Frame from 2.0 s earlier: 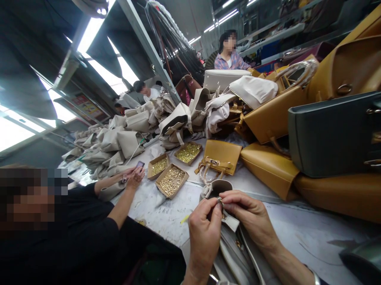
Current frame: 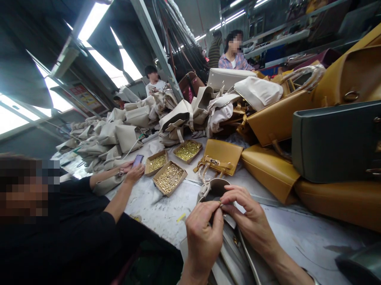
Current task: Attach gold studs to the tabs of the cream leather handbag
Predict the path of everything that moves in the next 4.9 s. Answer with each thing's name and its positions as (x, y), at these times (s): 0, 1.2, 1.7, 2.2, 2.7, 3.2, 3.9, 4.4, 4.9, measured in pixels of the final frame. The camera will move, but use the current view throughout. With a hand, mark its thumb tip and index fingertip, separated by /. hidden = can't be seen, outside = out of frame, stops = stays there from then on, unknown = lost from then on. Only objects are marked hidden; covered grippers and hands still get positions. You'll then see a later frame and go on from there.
cream leather handbag: (231, 249) (225, 245) (229, 246) (227, 250) (216, 241) (218, 238) (217, 236) (215, 235) (216, 232)
left hand: (217, 211)/(224, 207) (207, 197)/(209, 188) (209, 199)/(211, 188) (202, 194)/(202, 182) (200, 189)/(203, 182) stops
right hand: (223, 205)/(223, 205) (224, 206)/(221, 207) (225, 204)/(223, 206) (218, 198)/(215, 203) (210, 189)/(203, 194) (215, 188)/(207, 192) (215, 189)/(208, 192) (214, 188)/(206, 191) (210, 189)/(207, 191)

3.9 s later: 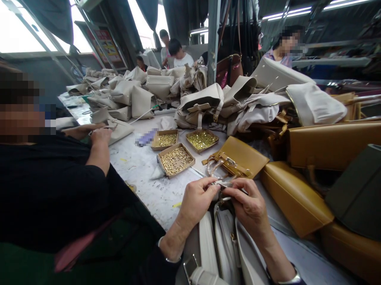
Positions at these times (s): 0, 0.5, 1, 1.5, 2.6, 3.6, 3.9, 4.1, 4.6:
right hand: (232, 192)/(224, 193) (232, 191)/(223, 191) (227, 190)/(223, 191) (228, 191)/(229, 194) (230, 191)/(230, 196) (230, 189)/(225, 185) (224, 188)/(221, 185) (221, 187)/(218, 185) (221, 189)/(221, 186)

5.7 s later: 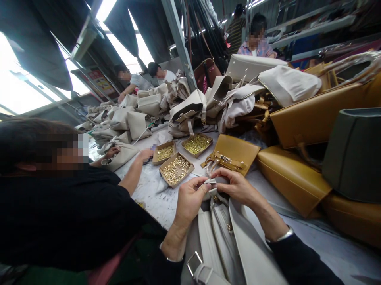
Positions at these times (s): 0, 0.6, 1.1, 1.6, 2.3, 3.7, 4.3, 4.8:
cream leather handbag: (225, 237) (223, 230) (221, 228) (215, 237) (215, 243) (210, 256) (202, 252) (205, 247)
white-handled awl: (162, 186) (162, 186) (162, 186) (160, 194) (154, 212) (188, 212) (172, 197) (187, 183)
left hand: (211, 185)/(211, 180) (213, 183)/(211, 181) (211, 186)/(212, 183) (161, 183)/(160, 182) (156, 194)/(161, 194) (189, 202)/(193, 206) (179, 177)/(179, 186) (197, 194)/(198, 185)
right hand: (215, 186)/(211, 180) (215, 188)/(216, 181) (212, 190)/(218, 184) (210, 191)/(214, 182) (210, 190)/(213, 182) (209, 193)/(208, 192) (211, 194)/(206, 190) (208, 190)/(209, 182)

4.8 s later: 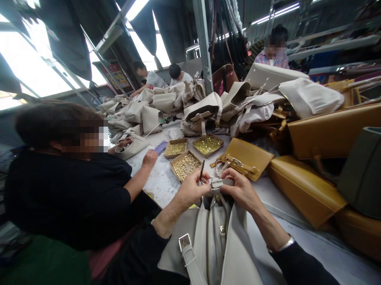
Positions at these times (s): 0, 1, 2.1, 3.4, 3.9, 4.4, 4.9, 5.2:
cream leather handbag: (215, 239) (221, 241) (223, 243) (229, 238) (230, 238) (232, 235) (228, 237) (228, 233)
white-handled awl: (200, 178) hidden hidden (226, 168) (229, 168) (240, 184) (235, 196) (236, 191)
left hand: (210, 189)/(212, 181) (215, 189)/(219, 184) (204, 197)/(205, 194) (219, 188)/(217, 170) (219, 188)/(227, 184) (219, 190)/(224, 181) stops
right hand: (221, 187)/(222, 180) (217, 180)/(214, 172) (202, 161)/(205, 164) (222, 176)/(225, 177) (223, 176)/(226, 177) (240, 190)/(232, 174) (241, 204)/(231, 195) (241, 198)/(230, 191)

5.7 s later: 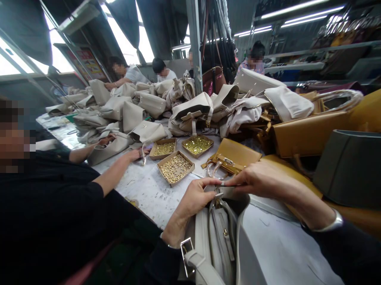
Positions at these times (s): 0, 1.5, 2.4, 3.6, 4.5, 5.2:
cream leather handbag: (225, 237) (225, 235) (221, 230) (223, 229) stops
white-handled awl: (229, 184) (232, 169) (224, 180) hidden hidden (244, 166)
left hand: (217, 194)/(223, 184) (217, 194)/(222, 179) (213, 192)/(216, 180) (212, 189)/(214, 175) stops
right hand: (233, 186)/(226, 184) (229, 179)/(224, 183) (226, 180)/(223, 183) (235, 182)/(226, 184) (232, 181)/(222, 183) (229, 182)/(226, 182)

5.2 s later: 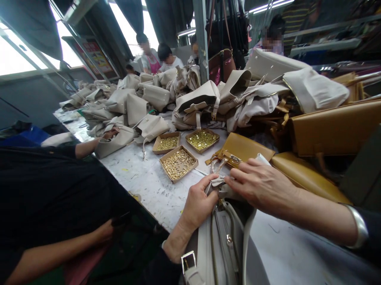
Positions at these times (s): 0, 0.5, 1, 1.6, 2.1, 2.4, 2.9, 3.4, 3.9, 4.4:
cream leather handbag: (227, 236) (226, 237) (225, 235) (226, 239) (228, 243) (228, 243) (226, 244) (225, 245) (226, 241) (221, 240)
white-handled awl: (253, 166) (239, 162) (233, 166) (225, 172) (218, 176) (224, 175) (221, 176) (225, 173) (228, 175) (228, 173)
left hand: (216, 191)/(220, 176) (214, 195)/(220, 177) (213, 193)/(217, 176) (214, 193)/(218, 176) (213, 190)/(215, 178) (215, 189)/(212, 179) (213, 192)/(213, 179) (211, 192)/(215, 179) (212, 192)/(214, 179) (211, 184)/(216, 184)
right hand: (234, 184)/(230, 183) (235, 180)/(230, 186) (229, 177)/(224, 182) (235, 169)/(227, 176) (220, 190)/(213, 181) (221, 189)/(216, 183) (213, 182)/(216, 184) (215, 188)/(214, 183) stops

